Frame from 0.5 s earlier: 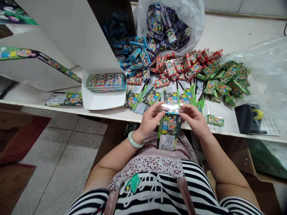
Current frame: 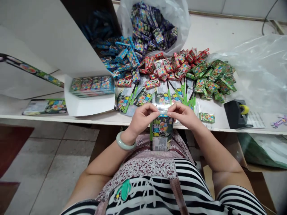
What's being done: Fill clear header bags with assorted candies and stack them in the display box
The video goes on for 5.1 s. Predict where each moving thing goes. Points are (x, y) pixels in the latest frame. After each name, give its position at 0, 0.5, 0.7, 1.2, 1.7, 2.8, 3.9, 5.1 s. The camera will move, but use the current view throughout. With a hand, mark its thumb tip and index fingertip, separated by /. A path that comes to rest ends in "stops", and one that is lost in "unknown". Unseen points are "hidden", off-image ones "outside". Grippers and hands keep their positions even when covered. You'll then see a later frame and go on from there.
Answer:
filled candy header bag: (162, 131) (159, 132) (159, 132) (160, 132) (157, 129) (164, 130) (144, 119) (90, 81)
left hand: (161, 113)/(157, 115) (155, 116)/(155, 120) (154, 113)/(153, 117) (155, 121)/(155, 113) (152, 114)/(152, 113) (161, 115)/(159, 114) (130, 126)/(134, 117) (196, 106)/(198, 103)
right hand: (165, 114)/(170, 114) (166, 120)/(166, 120) (166, 120)/(166, 118) (167, 119)/(167, 119) (202, 101)/(200, 100) (182, 108)/(184, 110) (167, 106)/(167, 106) (213, 111)/(217, 106)

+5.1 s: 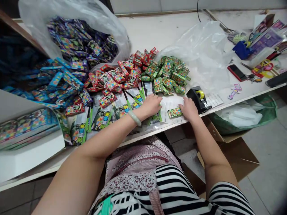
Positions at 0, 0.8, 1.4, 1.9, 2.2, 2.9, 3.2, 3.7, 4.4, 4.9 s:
white sticker sheet: (173, 109) (176, 102) (178, 98) (165, 117) (158, 123) (153, 124) (152, 126) (150, 128) (149, 132) (150, 132)
left hand: (161, 107)/(162, 103) (167, 99)/(168, 97) (167, 93)/(168, 86) (157, 104)/(154, 103) (149, 109)/(146, 110) (145, 111)/(144, 112) (151, 117)/(151, 117) (148, 115)/(146, 116) (146, 112)/(142, 118) (145, 114)/(142, 117)
right hand: (180, 105)/(183, 98) (186, 98)/(191, 94) (185, 92)/(188, 87) (177, 106)/(178, 106) (172, 110)/(175, 113) (167, 112)/(172, 114) (159, 120)/(163, 116) (157, 119)/(161, 120) stops

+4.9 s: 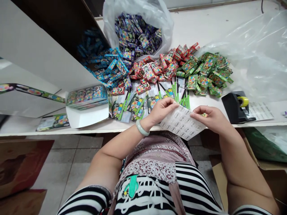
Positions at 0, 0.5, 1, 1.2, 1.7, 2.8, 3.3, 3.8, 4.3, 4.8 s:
white sticker sheet: (183, 122) (183, 122) (184, 109) (190, 106) (206, 109) (200, 110) stops
green candy pack: (204, 115) (204, 115) (203, 116) (221, 106) (204, 113) (202, 118) stops
clear header bag with printed card: hidden hidden hidden hidden hidden (160, 107) (154, 109) (150, 111) (145, 112) (157, 132)
left hand: (179, 106)/(174, 108) (180, 110)/(177, 108) (173, 100)/(173, 96) (181, 97)/(181, 93) (198, 102)/(202, 97) (154, 120)/(158, 110) (148, 106)/(151, 100) (144, 116)/(148, 107) (136, 111)/(137, 106) (149, 122)/(144, 103)
right hand: (189, 115)/(192, 118) (189, 114)/(192, 116) (203, 120)/(200, 113) (216, 112)/(222, 102) (204, 118)/(201, 113) (159, 97)/(162, 93) (167, 98)/(168, 93) (152, 113)/(153, 113) (147, 118)/(150, 106) (163, 123)/(169, 106)

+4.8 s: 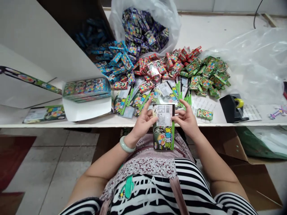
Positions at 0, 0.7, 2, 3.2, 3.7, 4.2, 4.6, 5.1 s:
clear header bag with printed card: (164, 127) (161, 137) (161, 138) (169, 131) (161, 133) (161, 135) (147, 96) (149, 102)
left hand: (157, 116)/(152, 98) (155, 114)/(158, 108) (157, 121)/(159, 118) (168, 114)/(166, 113) (162, 113)/(161, 115) (166, 118)/(165, 113) (130, 92)/(125, 89) (140, 107)/(129, 97)
right hand: (170, 118)/(174, 102) (172, 117)/(172, 109) (171, 122)/(170, 124) (196, 112)/(196, 114) (161, 112)/(168, 113) (161, 116)/(161, 114) (195, 82)/(202, 76) (197, 84)/(198, 76)

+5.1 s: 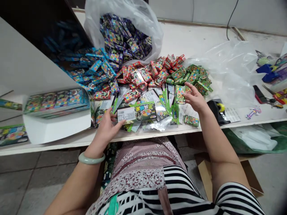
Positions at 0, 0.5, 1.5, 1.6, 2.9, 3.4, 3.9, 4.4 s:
clear header bag with printed card: (137, 113) (140, 113) (135, 120) (134, 119) (130, 121) (113, 125) (117, 122) (120, 120)
green candy pack: (181, 94) (163, 109) (160, 114) (162, 110) hidden hidden hidden hidden
red candy pack: (132, 96) (132, 96) (132, 96) (132, 96) (132, 96) (130, 97) (132, 108) (132, 111)
left hand: (126, 119)/(114, 108) (140, 126)/(136, 103) (135, 136)/(135, 110) (135, 135)/(134, 110) (134, 136)/(125, 112) (121, 139)/(106, 116) (124, 135)/(109, 112) (127, 133)/(112, 111)
right hand: (183, 93)/(184, 84) (166, 118)/(161, 99) (163, 124)/(155, 111) (163, 121)/(156, 107) (148, 114)/(144, 110) (132, 99)/(131, 94) (134, 111)/(133, 97) (132, 116)/(132, 111)

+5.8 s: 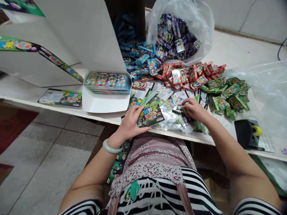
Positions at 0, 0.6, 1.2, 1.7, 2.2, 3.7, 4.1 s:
clear header bag with printed card: (148, 116) (155, 117) (158, 119) (158, 117) (161, 119) (150, 112) (155, 115)
purple candy pack: (179, 106) (178, 118) (175, 117) (176, 114) (174, 119) hidden hidden
blue candy pack: (152, 67) (152, 67) (152, 67) (152, 67) (152, 67) hidden (187, 106)
left hand: (150, 129)/(145, 105) (154, 130)/(153, 106) (155, 133)/(157, 108) (155, 132)/(156, 107) (157, 134)/(157, 108) (152, 124)/(146, 102) (155, 128)/(152, 106)
right hand: (187, 109)/(182, 109) (183, 127)/(175, 113) (180, 125)/(170, 112) (180, 123)/(173, 109) (175, 131)/(170, 112) (179, 101)/(181, 92) (185, 113)/(185, 99)

